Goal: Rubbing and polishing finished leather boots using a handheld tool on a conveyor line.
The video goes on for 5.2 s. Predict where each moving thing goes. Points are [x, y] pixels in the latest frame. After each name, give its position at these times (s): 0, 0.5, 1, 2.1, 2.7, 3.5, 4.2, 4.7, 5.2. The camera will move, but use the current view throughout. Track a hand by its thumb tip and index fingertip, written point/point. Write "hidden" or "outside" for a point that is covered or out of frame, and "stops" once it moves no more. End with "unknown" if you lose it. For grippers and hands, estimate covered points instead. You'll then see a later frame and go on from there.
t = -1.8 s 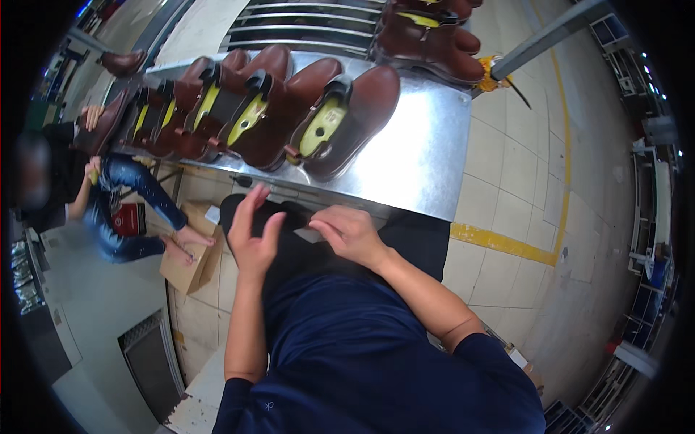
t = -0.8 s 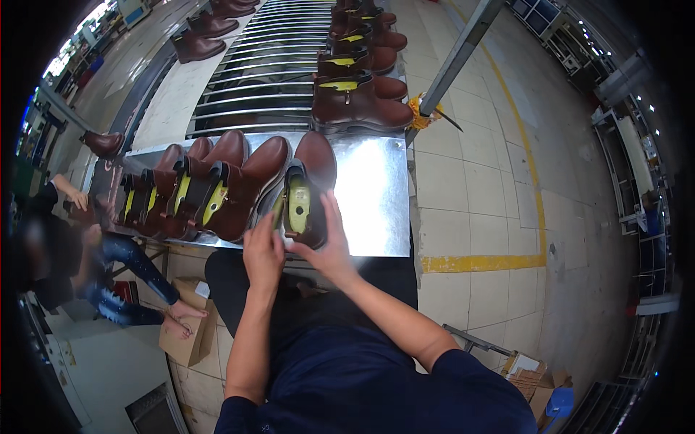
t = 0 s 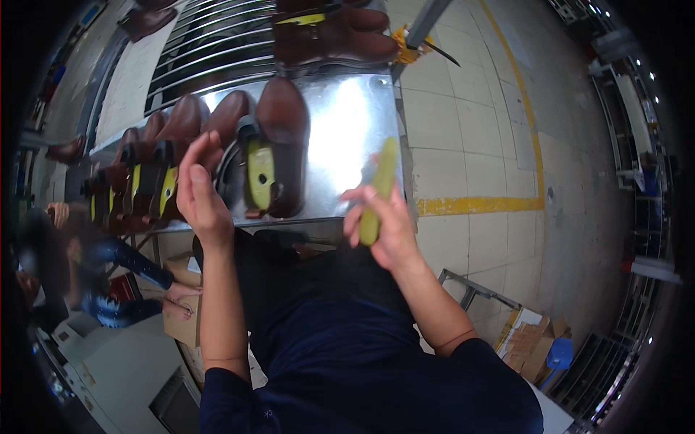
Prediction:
brown leather ankle boot: [274, 146] [317, 162] [342, 186] [268, 256] [269, 253] [273, 217] [250, 273] [254, 273] [267, 215]
yellow-green rubbing stick: [378, 193] [385, 198] [453, 208] [312, 150] [281, 148] [357, 112] [319, 144] [293, 169] [344, 118]
left hand: [191, 169]/[208, 137] [205, 148]/[276, 128] [331, 204]/[333, 157] [254, 269]/[248, 254] [260, 267]/[253, 246] [270, 230]/[267, 220] [267, 291]/[237, 261] [274, 296]/[240, 257] [257, 219]/[240, 190]
right hand: [374, 180]/[366, 164] [395, 206]/[384, 188] [444, 202]/[452, 185] [298, 121]/[294, 108] [253, 136]/[258, 128] [372, 67]/[348, 80] unknown

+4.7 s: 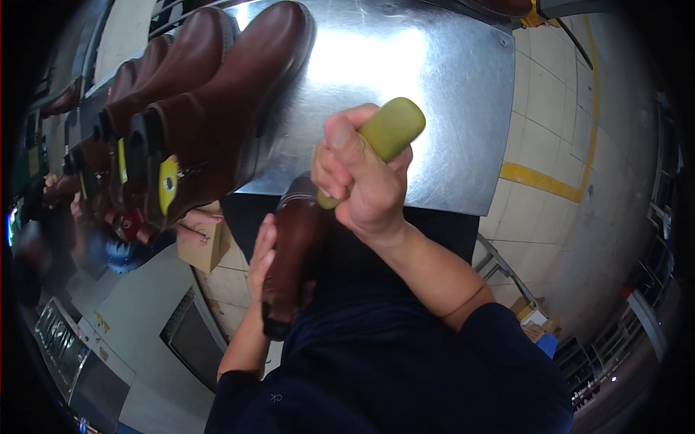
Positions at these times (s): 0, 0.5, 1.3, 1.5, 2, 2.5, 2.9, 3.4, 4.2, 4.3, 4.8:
brown leather ankle boot: [291, 252] [321, 206] [332, 173] [330, 170] [340, 181] [458, 214] [397, 202] [383, 197] outside outside outside
yellow-green rubbing stick: [371, 150] [482, 107] [477, 87] [464, 116] [462, 246] [531, 270] [468, 245] [444, 250] [448, 66] [438, 64] [415, 91]
left hand: [314, 282]/[276, 243] [310, 223]/[281, 163] [310, 149]/[299, 121] [305, 147]/[299, 121] [339, 155]/[329, 126] [461, 236]/[549, 233] [352, 255]/[399, 250] [348, 246]/[341, 187] outside/[188, 430] outside outside
right hand: [339, 111]/[329, 138] [523, 59]/[473, 60] [516, 42]/[462, 36] [477, 59]/[444, 64] [481, 225]/[451, 220] [565, 256]/[542, 257] [455, 228]/[451, 199] [434, 226]/[427, 203] [428, 23]/[416, 34] [418, 33]/[414, 31] [410, 52]/[409, 73]

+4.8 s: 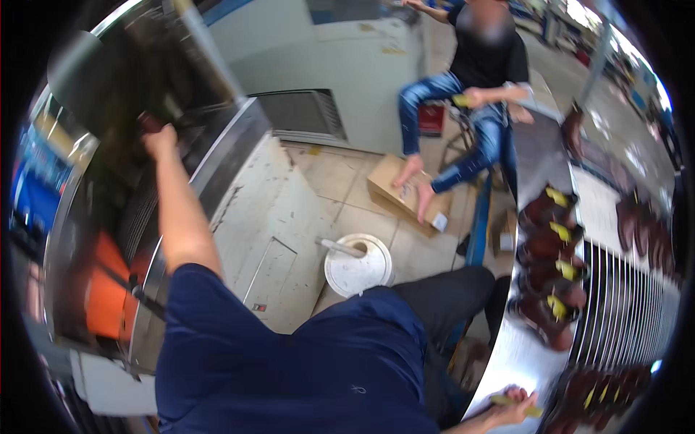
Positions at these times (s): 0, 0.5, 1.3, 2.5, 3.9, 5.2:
brown leather ankle boot: [545, 318] [545, 318] [554, 365] [488, 319] [490, 314] [505, 371]
yellow-green rubbing stick: [517, 406] [508, 415] [509, 413] [526, 385] [539, 364] [541, 407]
left hand: [188, 123]/[175, 125] [483, 239]/[493, 229] [576, 324]/[586, 323] [457, 323]/[499, 306] [468, 318]/[503, 305] [481, 362]/[500, 375]
right hand: [538, 404]/[527, 403] [528, 405]/[528, 402] [526, 406]/[529, 401] [543, 377]/[536, 371] [549, 347]/[544, 347] [554, 390]/[553, 386]

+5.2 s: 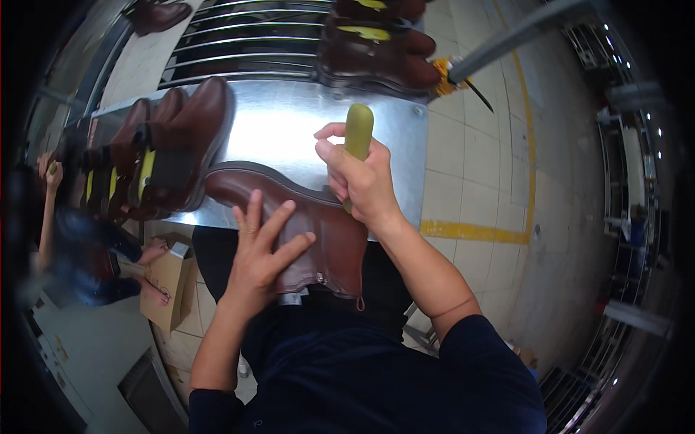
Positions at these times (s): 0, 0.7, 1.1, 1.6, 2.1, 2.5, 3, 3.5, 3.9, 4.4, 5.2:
brown leather ankle boot: [302, 228] [276, 197] [266, 230] [277, 243] [274, 244] [280, 253] [276, 253] [176, 403] hidden hidden hidden
brown leather ankle boot: [182, 152] [182, 152] [182, 152] [182, 152] [182, 152] [182, 152] [182, 152] [182, 152] [182, 152] [182, 152] [240, 152]
yellow-green rubbing stick: [355, 155] [339, 161] [333, 165] [361, 181] [363, 183] [375, 183] [361, 174] [361, 121] [357, 142] [351, 133] [356, 145]
left hand: [295, 265]/[308, 238] [329, 255]/[264, 213] [261, 287]/[237, 262] [251, 286]/[256, 274] [243, 282]/[249, 267] [254, 292]/[266, 275] [257, 299]/[258, 280] [192, 416]/[159, 408] unknown
right hand: [324, 144]/[319, 139] [321, 138]/[323, 129] [312, 151]/[303, 139] [348, 167]/[333, 151] [350, 170]/[335, 150] [360, 171]/[350, 149] [343, 163]/[338, 143] [337, 110]/[333, 97] [326, 130]/[327, 114] [329, 129]/[329, 111] [334, 137]/[324, 133]

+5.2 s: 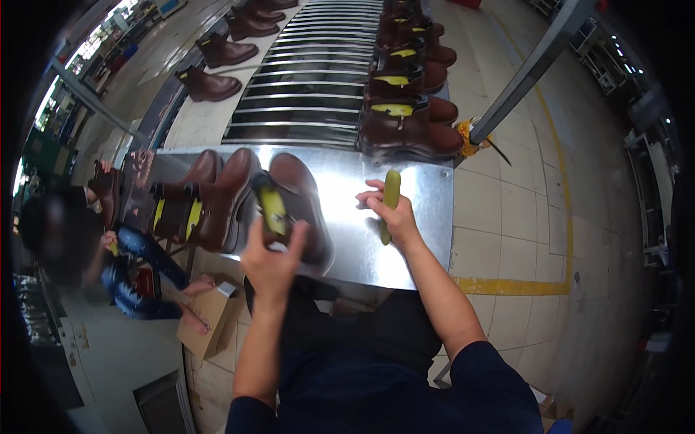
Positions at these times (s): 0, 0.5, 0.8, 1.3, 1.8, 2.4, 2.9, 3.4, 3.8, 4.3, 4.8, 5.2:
brown leather ankle boot: [293, 208] [320, 208] [306, 267] [296, 289] [301, 305] [298, 298] [288, 292] [329, 267] [326, 270] [324, 266] [325, 262] [324, 256]
yellow-green rubbing stick: [389, 206] [386, 203] [383, 208] [388, 201] [334, 224] [339, 218] [337, 225] [431, 226] [399, 234] [314, 188] [244, 180] [351, 180]
left hand: [305, 228]/[270, 212] [315, 199]/[313, 177] [331, 289]/[305, 243] [302, 314]/[273, 288] [301, 323]/[284, 296] [301, 316]/[281, 287] [296, 311]/[277, 279] [305, 284]/[324, 268] [308, 288]/[325, 273] [320, 299]/[332, 280] [326, 297]/[339, 275] [314, 284]/[330, 261]
right hand: [371, 200]/[363, 196] [366, 198]/[363, 183] [364, 202]/[362, 186] [366, 196]/[367, 179] [325, 203]/[315, 209] [318, 204]/[317, 215] [318, 217]/[319, 224] [418, 207]/[409, 192] [384, 213]/[376, 207] [288, 179]/[294, 180] [224, 180]/[231, 176] [326, 169]/[331, 167]

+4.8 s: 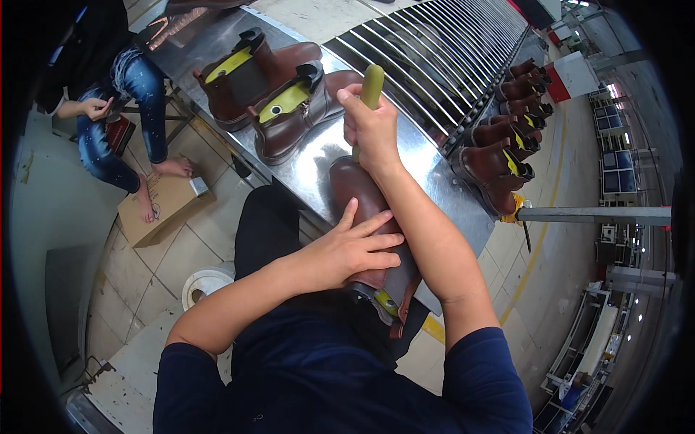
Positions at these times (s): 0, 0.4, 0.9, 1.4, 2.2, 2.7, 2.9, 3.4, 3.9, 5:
brown leather ankle boot: [375, 239] [380, 235] [381, 194] [387, 203] [378, 212] [404, 216] [419, 222] [380, 205] [349, 211] [337, 209]
yellow-green rubbing stick: [366, 111] [451, 189] [478, 244] [462, 176] [456, 255] [471, 283] [465, 289] [464, 295] [474, 256] [471, 248]
left hand: [363, 275]/[397, 264] [360, 256]/[399, 248] [390, 164]/[378, 157] [395, 181]/[390, 172] [376, 181]/[373, 170] [419, 192]/[398, 160] [447, 207]/[411, 154] [370, 112]/[385, 126] [311, 220]/[306, 157] [291, 226]/[283, 177]
right hand: [347, 93]/[352, 94] [442, 165]/[440, 163] [497, 233]/[483, 216] [476, 158]/[459, 156] [468, 235]/[441, 240] [487, 273]/[471, 253] [474, 274]/[470, 258] [472, 280]/[468, 266] [489, 239]/[483, 232] [491, 233]/[475, 235]

